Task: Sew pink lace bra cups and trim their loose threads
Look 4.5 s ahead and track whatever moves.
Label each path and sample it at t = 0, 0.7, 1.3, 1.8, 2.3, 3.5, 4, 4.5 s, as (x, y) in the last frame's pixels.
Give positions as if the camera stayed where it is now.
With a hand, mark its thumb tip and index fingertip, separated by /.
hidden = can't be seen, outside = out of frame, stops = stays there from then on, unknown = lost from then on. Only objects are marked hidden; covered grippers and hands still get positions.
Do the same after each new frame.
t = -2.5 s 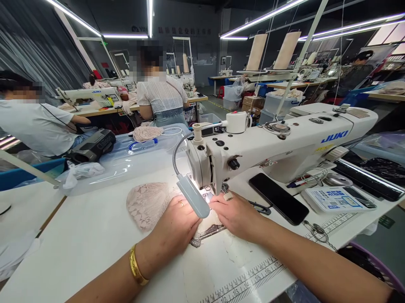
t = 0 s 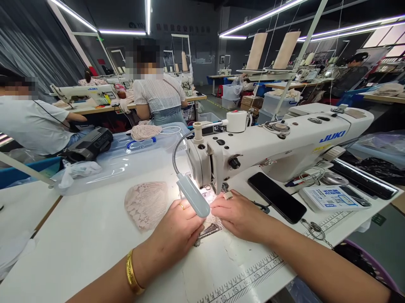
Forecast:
pink lace bra cup: (211, 221) (209, 220) (207, 223) (205, 222) (206, 219) (213, 247) (213, 243) (215, 242)
left hand: (198, 222)/(206, 224) (198, 217)/(202, 221) (197, 213)/(200, 220) (195, 207)/(198, 215) (198, 215)/(197, 226) (207, 230)/(204, 233) (205, 224)/(199, 230) (203, 222)/(202, 229)

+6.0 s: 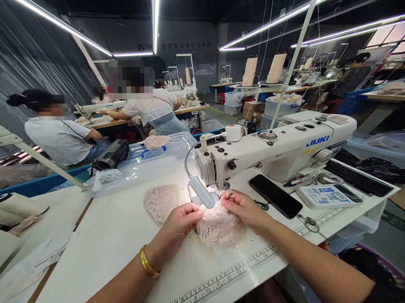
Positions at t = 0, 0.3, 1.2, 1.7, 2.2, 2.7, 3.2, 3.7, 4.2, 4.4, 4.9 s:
pink lace bra cup: (220, 227) (208, 223) (208, 242) outside outside outside outside outside (126, 282) (136, 284) outside
pink lace bra cup: (161, 203) (161, 203) (161, 203) (158, 208) (147, 227) (140, 272) (157, 270) (165, 284) stops
left hand: (206, 212)/(201, 219) (200, 212)/(199, 213) (200, 232)/(194, 238) (118, 298)/outside outside outside outside outside (91, 274)/(108, 264) (108, 267)/(120, 266) (31, 277)/(35, 288)
right hand: (220, 200)/(226, 206) (218, 231)/(219, 233) (214, 224)/(221, 230) (172, 229)/(165, 229) (151, 228)/(160, 234) (137, 278)/(129, 281) (170, 264)/(175, 258) outside (151, 275)/(161, 275) (156, 272)/(167, 273) (181, 235)/(183, 238)

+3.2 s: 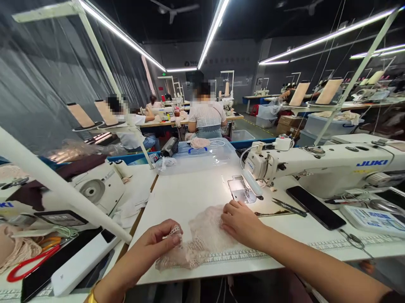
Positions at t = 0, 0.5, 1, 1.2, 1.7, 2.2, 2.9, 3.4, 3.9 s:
pink lace bra cup: (180, 252) (208, 255) (218, 209) (223, 212) (192, 206) (205, 228) (233, 240) (234, 250) (227, 242)
pink lace bra cup: (210, 227) (220, 234) (220, 234) (220, 234) (220, 234) (220, 234) hidden hidden hidden
left hand: (183, 234)/(181, 243) (207, 231)/(205, 242) (202, 198)/(203, 201) (209, 198)/(209, 203) (190, 186)/(183, 195) (216, 202)/(210, 211) (247, 211)/(247, 221) (239, 215)/(239, 217) (239, 224)/(233, 229)
right hand: (221, 225)/(223, 224) (217, 249)/(207, 236) (233, 208)/(235, 213) (237, 207)/(239, 213) (235, 205)/(235, 208) (225, 212)/(228, 205) (246, 208)/(245, 207) (244, 222)/(244, 211) (249, 239)/(251, 242)

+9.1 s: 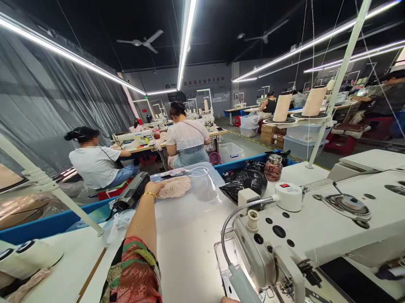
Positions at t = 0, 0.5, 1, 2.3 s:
stack of pink lace bra cups: (174, 187) (174, 188) (168, 197) hidden
left hand: (161, 180)/(158, 180) (167, 175)/(167, 176) (174, 183)/(174, 184) unknown

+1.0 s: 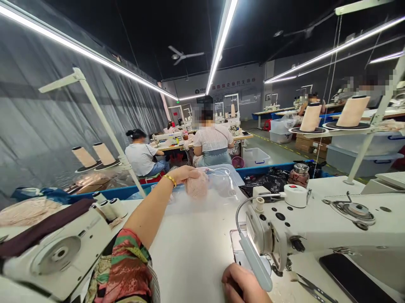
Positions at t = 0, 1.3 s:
stack of pink lace bra cups: (197, 184) outside
left hand: (202, 174)/(201, 175) outside
right hand: (227, 288)/(224, 286) (237, 297)/(231, 301)

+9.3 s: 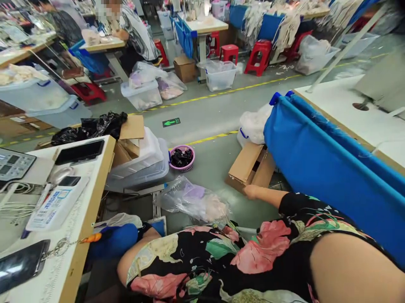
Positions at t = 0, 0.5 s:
clear plastic bag with fabric pieces: (193, 201) (178, 197)

